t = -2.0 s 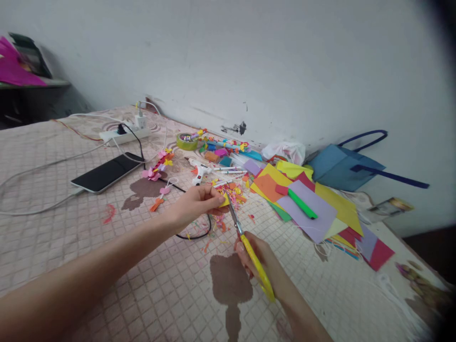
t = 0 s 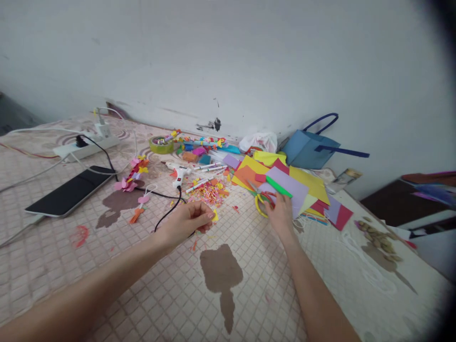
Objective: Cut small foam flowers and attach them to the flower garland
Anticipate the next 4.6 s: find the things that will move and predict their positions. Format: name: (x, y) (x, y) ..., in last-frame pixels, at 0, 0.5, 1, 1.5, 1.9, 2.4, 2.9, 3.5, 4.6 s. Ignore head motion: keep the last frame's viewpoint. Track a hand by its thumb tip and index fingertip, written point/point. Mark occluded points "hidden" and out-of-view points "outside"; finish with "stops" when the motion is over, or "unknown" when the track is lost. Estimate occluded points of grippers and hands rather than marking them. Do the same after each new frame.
small yellow foam piece: (215, 217) (215, 212) (219, 215) (217, 217) (216, 220) (217, 219) (217, 218) (215, 220) (225, 209)
left hand: (219, 215)/(211, 220) (216, 213)/(208, 213) (218, 220)/(214, 216) (217, 224)/(214, 220) (217, 226)/(215, 222) (219, 226)/(214, 223) (218, 219)/(212, 224) (217, 222)/(213, 224) (218, 210)/(210, 231)
right hand: (266, 199)/(270, 193) (209, 219)/(212, 225) (219, 217)/(224, 225) (217, 220)/(221, 225) (216, 222)/(220, 227) (219, 220)/(221, 224) (217, 222)/(220, 223) (217, 223)/(218, 222) (228, 212)/(228, 205)

